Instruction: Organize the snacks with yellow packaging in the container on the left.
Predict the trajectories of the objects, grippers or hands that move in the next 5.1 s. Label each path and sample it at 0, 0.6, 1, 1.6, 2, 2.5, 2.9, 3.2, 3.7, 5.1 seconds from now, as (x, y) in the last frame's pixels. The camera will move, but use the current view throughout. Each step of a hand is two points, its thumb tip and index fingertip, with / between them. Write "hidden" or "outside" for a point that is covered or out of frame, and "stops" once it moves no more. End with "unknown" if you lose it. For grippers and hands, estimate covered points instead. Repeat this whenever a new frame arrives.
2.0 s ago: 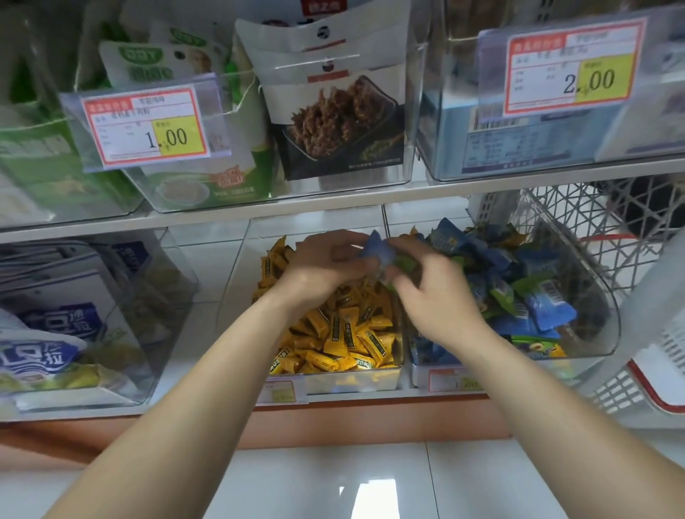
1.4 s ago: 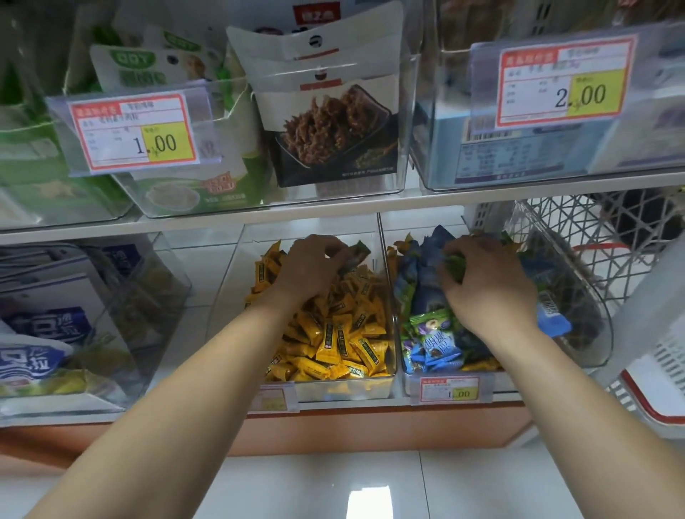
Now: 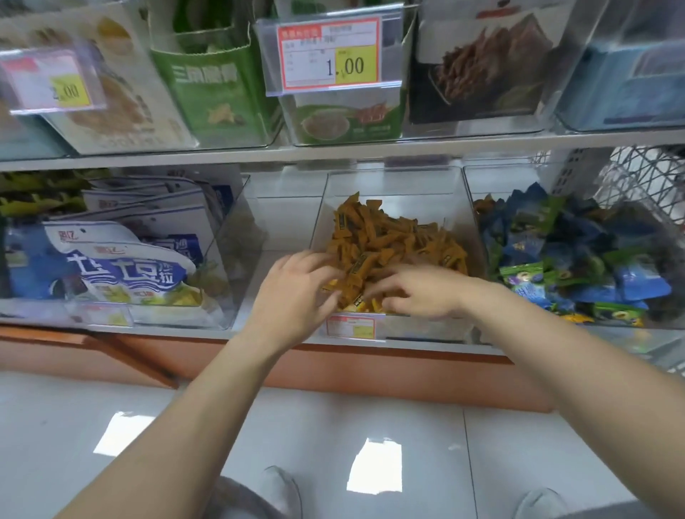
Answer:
clear bin of yellow snacks: (394, 260) (394, 256) (395, 256) (394, 257) (392, 253) (392, 258) (384, 257) (367, 257) (363, 256) (362, 254)
blue and green snack packet: hidden hidden hidden hidden hidden (408, 266) (404, 267) (375, 279) (364, 293) hidden
left hand: (337, 293)/(338, 279) (399, 320)/(393, 299) (392, 328)/(384, 290) (391, 326)/(381, 292) (394, 325)/(386, 287) (387, 289)/(387, 261) (373, 274)/(370, 257) (354, 279)/(359, 262) (342, 278)/(349, 266) (425, 311)/(425, 259)
right hand: (379, 302)/(359, 298) (397, 309)/(391, 312) (406, 291)/(400, 291) (405, 319)/(405, 318) (398, 314)/(393, 298) (412, 272)/(389, 261) (400, 279)/(403, 267) (362, 296)/(369, 278) (350, 307)/(357, 290) (438, 278)/(445, 222)

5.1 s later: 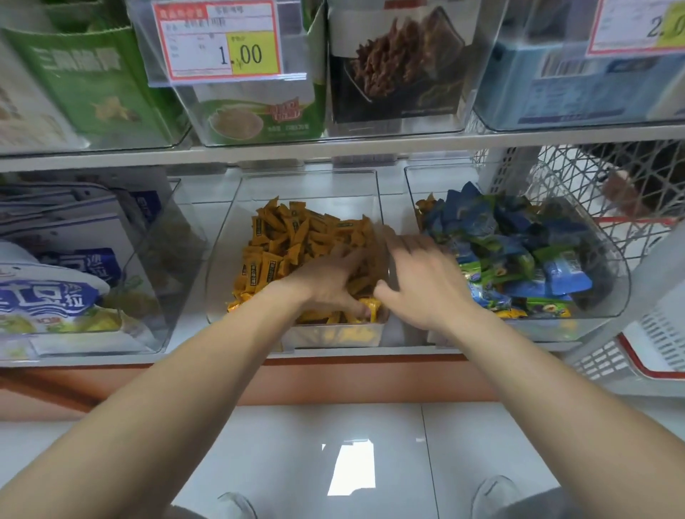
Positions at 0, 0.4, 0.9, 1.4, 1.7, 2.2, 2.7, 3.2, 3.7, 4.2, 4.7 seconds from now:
blue and green snack packet: hidden hidden hidden (347, 264) (368, 248) (493, 265) (515, 290) stops
left hand: (371, 316)/(371, 262) (304, 280)/(297, 288) (353, 270)/(350, 274) (355, 277)/(358, 257) (359, 237)/(361, 228) (379, 313)/(380, 305) (359, 345)/(362, 307) (296, 344)/(289, 307) (297, 341)/(284, 316) (299, 338)/(292, 307) (300, 338)/(291, 309)
right hand: (380, 282)/(385, 225) (381, 284)/(388, 230) (379, 281)/(389, 235) (377, 283)/(388, 234) (378, 256)/(379, 213) (500, 267)/(488, 248) (377, 284)/(366, 267) (346, 303)/(362, 310) (304, 309)/(316, 322) (306, 320)/(317, 322) (304, 323)/(312, 316)

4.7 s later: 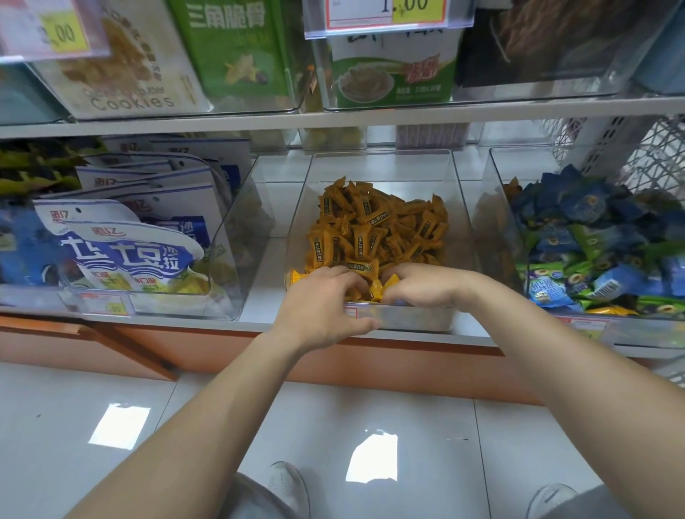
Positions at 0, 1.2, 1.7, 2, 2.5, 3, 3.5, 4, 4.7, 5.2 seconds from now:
clear bin of yellow snacks: (380, 244) (380, 242) (395, 240) (397, 244) (397, 244) (397, 244) (397, 244) (397, 244) (401, 244) (392, 235)
blue and green snack packet: hidden (563, 214) (562, 238) hidden hidden hidden hidden hidden hidden hidden
blue and green snack packet: hidden hidden hidden hidden hidden hidden hidden hidden (362, 212) (315, 216)
left hand: (381, 317)/(367, 288) (468, 287)/(438, 269) (499, 309)/(481, 277) (434, 236)/(427, 230) (464, 220)/(449, 208) (435, 270)/(440, 252) (444, 238)/(438, 229) (440, 246)/(439, 231) (379, 212)/(375, 207) (315, 220)/(309, 209)
right hand: (383, 303)/(392, 296) (575, 206)/(567, 201) (555, 234)/(564, 226) (475, 226)/(483, 193) (475, 229)/(479, 190) (476, 231)/(481, 190) (475, 231)/(482, 191) (474, 230)/(482, 191) (439, 231)/(443, 222) (349, 238)/(346, 234)

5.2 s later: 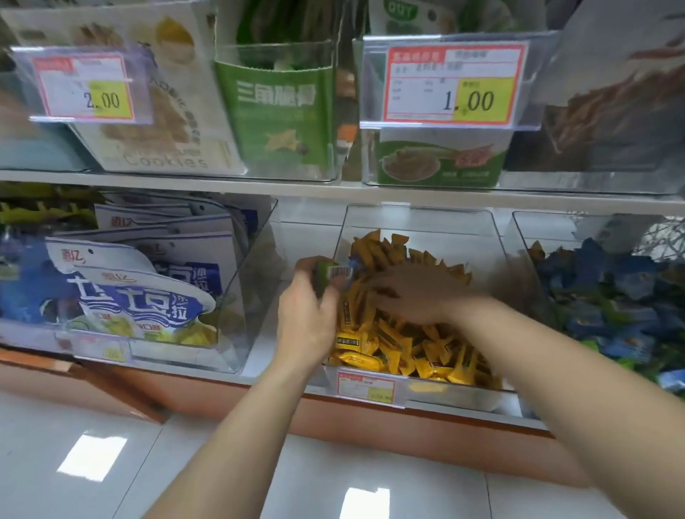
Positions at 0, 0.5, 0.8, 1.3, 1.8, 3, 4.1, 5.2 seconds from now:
blue and green snack packet: (335, 273) (341, 270) (341, 269) (344, 268) (354, 275) (322, 283) (604, 283) hidden
blue and green snack packet: hidden hidden (382, 266) (387, 270) (390, 282) (390, 260) outside hidden
left hand: (336, 277)/(329, 264) (347, 270)/(340, 264) (348, 269)/(342, 264) (351, 265)/(342, 261) (370, 259)/(371, 254) (336, 280)/(319, 259) (634, 293)/(598, 270) (343, 307)/(335, 287)
right hand: (367, 295)/(362, 288) (372, 279)/(361, 260) (395, 302)/(415, 311) (387, 276)/(393, 270) (393, 280)/(397, 275) (387, 277)/(385, 251) outside (414, 273)/(407, 270)

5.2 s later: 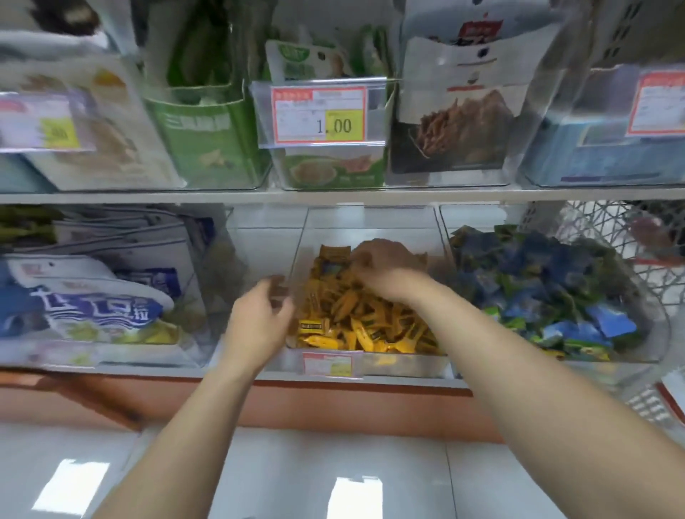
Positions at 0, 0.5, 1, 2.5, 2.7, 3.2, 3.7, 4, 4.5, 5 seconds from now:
blue and green snack packet: hidden (328, 268) (331, 250) (281, 283) (279, 282) (278, 284) (334, 287) (445, 314) (522, 249) hidden
blue and green snack packets: hidden hidden hidden hidden (338, 246) (331, 255) (394, 269) (493, 301) (554, 244) hidden
left hand: (290, 297)/(284, 281) (292, 293)/(294, 282) (302, 283)/(291, 265) (291, 273)/(280, 257) (290, 272)/(280, 258) (289, 272)/(277, 257) (337, 270)/(342, 249) (469, 293)/(467, 282) (535, 259)/(525, 225) (367, 279)/(356, 269)
right hand: (353, 264)/(349, 261) (325, 270)/(339, 259) (336, 247)/(335, 246) (328, 271)/(345, 267) (329, 263)/(335, 258) (325, 268)/(328, 261) (393, 251)/(399, 249) (495, 282)/(500, 286) (540, 236)/(552, 223) (370, 243)/(366, 236)

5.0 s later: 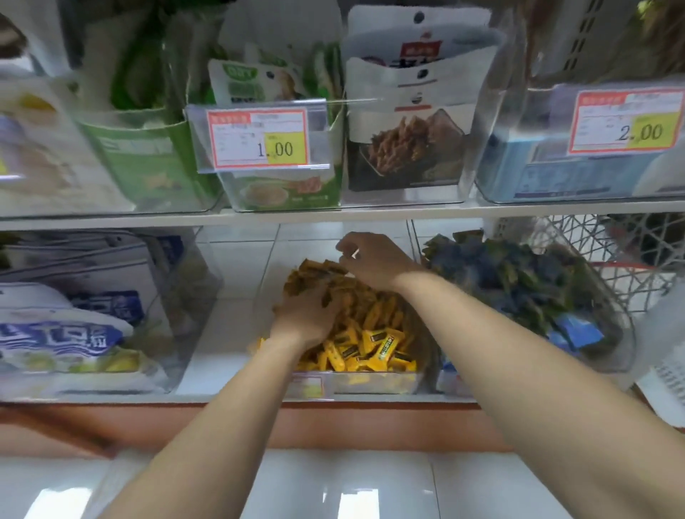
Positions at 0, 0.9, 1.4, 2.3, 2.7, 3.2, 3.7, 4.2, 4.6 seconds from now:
blue and green snack packet: hidden hidden (282, 303) (282, 303) (282, 303) (282, 303) (279, 286) (228, 283) (288, 303)
blue and green snack packet: hidden hidden hidden hidden hidden hidden hidden (294, 306) (334, 303)
left hand: (339, 295)/(329, 284) (336, 309)/(335, 313) (264, 283)/(273, 277) (267, 305)/(265, 294) (268, 307)/(265, 297) (268, 305)/(264, 295) (295, 301)/(283, 265) (240, 279)/(244, 269) (293, 292)/(293, 289)
right hand: (340, 258)/(336, 251) (329, 274)/(328, 277) (299, 259)/(303, 262) (305, 291)/(308, 288) (315, 294)/(316, 295) (322, 294)/(319, 293) (303, 283)/(298, 267) (282, 323)/(274, 304) (331, 310)/(330, 274)

